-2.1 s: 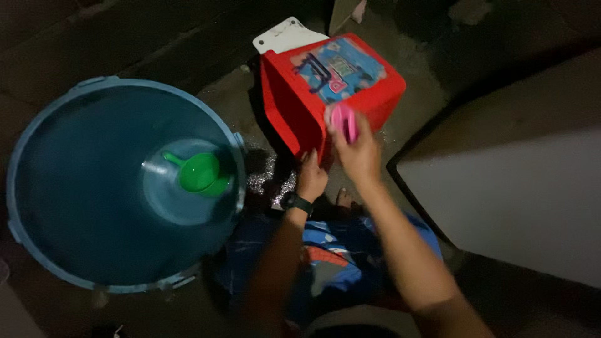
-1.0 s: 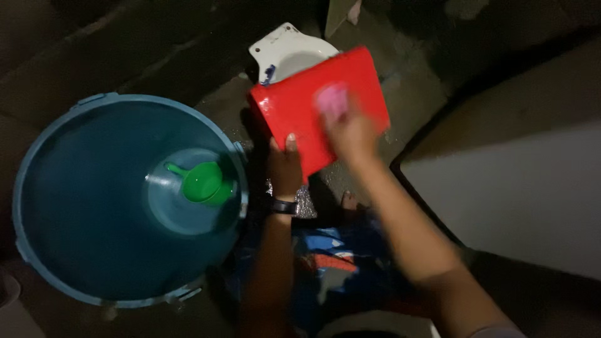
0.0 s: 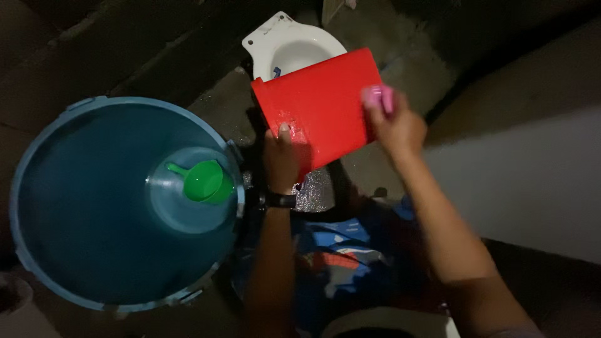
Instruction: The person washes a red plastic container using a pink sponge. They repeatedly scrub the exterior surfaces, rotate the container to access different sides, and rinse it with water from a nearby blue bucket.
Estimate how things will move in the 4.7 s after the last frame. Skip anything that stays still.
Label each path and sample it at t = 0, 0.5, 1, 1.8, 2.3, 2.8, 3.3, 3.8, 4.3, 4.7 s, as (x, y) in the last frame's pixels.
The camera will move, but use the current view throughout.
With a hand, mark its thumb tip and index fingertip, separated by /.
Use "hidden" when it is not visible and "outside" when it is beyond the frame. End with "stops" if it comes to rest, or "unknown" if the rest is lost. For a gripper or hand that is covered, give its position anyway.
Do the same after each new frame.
red plastic container: (319, 111) (326, 99) (340, 96) (333, 130) (326, 118) (320, 111) (331, 109) (329, 111) (328, 107) (325, 104)
pink scrub brush: (378, 99) (314, 127) (406, 91) (378, 106) (354, 96) (372, 79) (324, 103) (321, 92) (330, 64) (309, 65)
left hand: (286, 128)/(284, 128) (282, 105)/(277, 104) (314, 92)/(276, 64) (274, 160)/(287, 154) (287, 159)/(276, 150) (283, 133)/(258, 129) (285, 134)/(267, 131) stops
right hand: (360, 104)/(381, 93) (311, 130)/(323, 120) (395, 95)/(410, 82) (370, 114)/(383, 95) (340, 104)/(361, 86) (363, 83)/(386, 53) (321, 116)/(326, 86) (315, 95)/(320, 72) (318, 75)/(331, 51) (301, 80)/(312, 53)

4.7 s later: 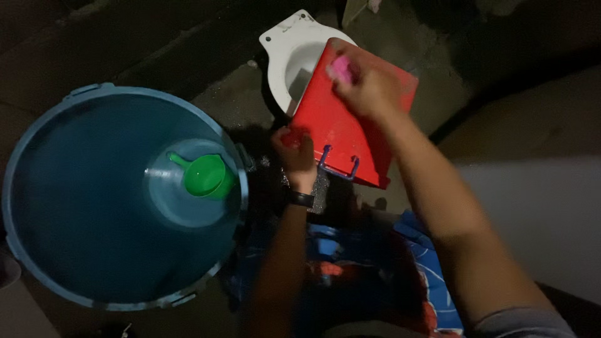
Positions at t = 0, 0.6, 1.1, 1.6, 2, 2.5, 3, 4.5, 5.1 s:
pink scrub brush: (342, 69) (331, 106) (312, 114) (365, 127) (290, 99) (368, 94) (409, 92) (380, 135) (362, 154)
left hand: (308, 138)/(290, 130) (296, 136)/(288, 133) (298, 139)/(289, 133) (305, 136)/(294, 129) (289, 139)/(287, 133) (310, 139)/(298, 129) (303, 137)/(295, 133) (319, 124)/(299, 113) (322, 120)/(305, 110)
right hand: (331, 85)/(346, 57) (330, 125)/(338, 90) (311, 128)/(326, 99) (352, 130)/(374, 111) (289, 108)/(305, 76) (357, 95)/(376, 82) (393, 92)/(416, 79) (376, 134)/(393, 110) (355, 157)/(373, 136)

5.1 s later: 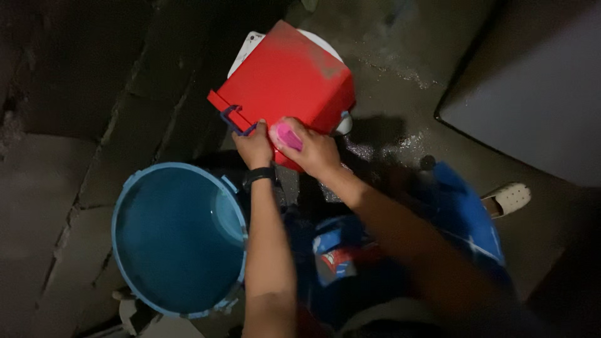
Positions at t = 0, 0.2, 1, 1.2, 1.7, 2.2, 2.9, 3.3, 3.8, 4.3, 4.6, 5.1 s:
red plastic container: (285, 91) (281, 95) (278, 101) (278, 92) (280, 94) (280, 96) (286, 106) (297, 112) (301, 114) (300, 112) (293, 105) (296, 108)
pink scrub brush: (286, 136) (317, 89) (313, 102) (285, 147) (298, 159) (346, 141) (371, 112) (357, 119) (287, 135) (294, 141) (346, 96) (348, 109)
left hand: (261, 121)/(247, 120) (262, 123)/(246, 121) (260, 123)/(245, 123) (258, 123)/(244, 123) (259, 122)/(244, 121) (259, 121)/(244, 119) (257, 143)/(256, 136) (254, 141)/(254, 131) (261, 132)/(266, 127) (255, 128)/(260, 123) (243, 126)/(252, 120) (239, 123)/(248, 119)
right hand: (281, 142)/(287, 116) (303, 103)/(310, 82) (300, 107)/(304, 90) (279, 158)/(282, 133) (298, 173)/(300, 150) (338, 148)/(338, 139) (356, 118)/(356, 111) (345, 120)/(347, 125) (282, 138)/(289, 115) (286, 138)/(294, 118) (326, 105)/(330, 91) (330, 118)/(331, 110)

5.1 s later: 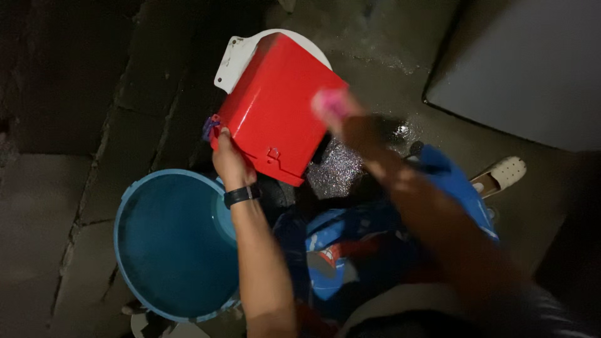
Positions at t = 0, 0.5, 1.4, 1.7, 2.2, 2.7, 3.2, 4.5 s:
red plastic container: (280, 108) (279, 105) (282, 111) (287, 110) (273, 120) (286, 133) (269, 128) (278, 125)
pink scrub brush: (331, 104) (292, 171) (312, 96) (299, 107) (325, 109) (310, 92) (302, 88) (273, 43)
left hand: (224, 128)/(234, 123) (219, 125)/(232, 128) (225, 130)/(235, 127) (249, 135)/(252, 131) (317, 161)/(315, 154) (306, 198)/(309, 192) (257, 184)/(245, 182) (282, 153)/(250, 150)
right hand: (313, 115)/(315, 106) (287, 181)/(291, 156) (303, 100)/(309, 88) (290, 105)/(297, 86) (313, 112)/(323, 98) (301, 102)/(315, 82) (296, 102)/(308, 80) (262, 50)/(274, 39)

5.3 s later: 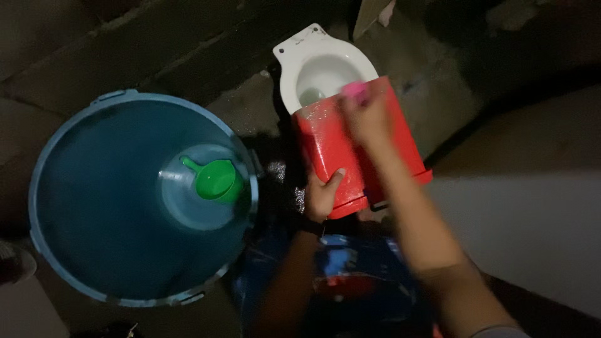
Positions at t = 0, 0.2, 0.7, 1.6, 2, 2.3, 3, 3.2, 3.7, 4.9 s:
pink scrub brush: (355, 92) (333, 98) (381, 92) (404, 83) (400, 58) (377, 100) (394, 55) (391, 65) (383, 75) (372, 66)
left hand: (341, 169)/(322, 149) (340, 165)/(305, 144) (344, 167)/(316, 145) (347, 171)/(322, 143) (348, 170)/(313, 145) (346, 170)/(316, 146) (350, 168)/(312, 145) (349, 169)/(316, 147) (349, 170)/(318, 144) (348, 171)/(311, 146)
right hand: (343, 95)/(357, 90) (326, 101)/(343, 94) (363, 91)/(375, 93) (391, 86)/(405, 85) (385, 65)/(403, 63) (369, 98)/(392, 90) (383, 54)/(394, 62) (380, 62)/(401, 57) (370, 81)/(391, 74) (355, 74)/(375, 66)

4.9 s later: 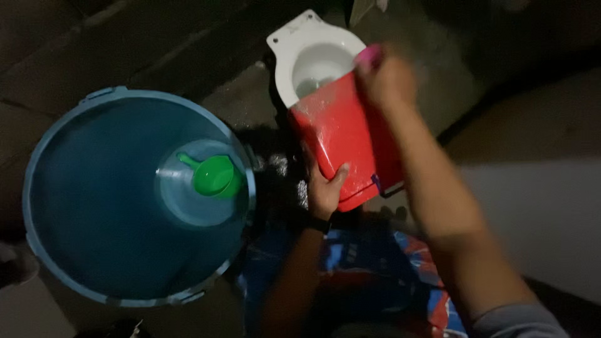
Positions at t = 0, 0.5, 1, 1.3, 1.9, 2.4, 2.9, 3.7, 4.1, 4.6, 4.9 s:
red plastic container: (355, 136) (365, 133) (360, 131) (363, 125) (368, 129) (361, 129) (372, 125) (370, 129) (377, 135) (369, 146) (368, 149)
pink scrub brush: (369, 57) (351, 82) (383, 59) (308, 84) (366, 61) (386, 56) (313, 87) (302, 107) (415, 71) (427, 104) (427, 105)
left hand: (346, 167)/(307, 142) (346, 163)/(310, 140) (356, 157)/(305, 131) (340, 170)/(323, 146) (358, 160)/(311, 129) (355, 155)/(306, 130) (343, 168)/(317, 143) (357, 158)/(335, 134) (361, 157)/(320, 121) (339, 165)/(317, 142) (324, 188)/(285, 181)
right hand: (352, 65)/(372, 57) (339, 86)/(361, 74) (365, 62)/(388, 57) (304, 91)/(320, 77) (343, 65)/(361, 57) (368, 56)/(386, 52) (305, 96)/(322, 83) (296, 109)/(311, 93) (396, 71)/(419, 66) (413, 99)/(427, 105) (418, 98)/(421, 104)

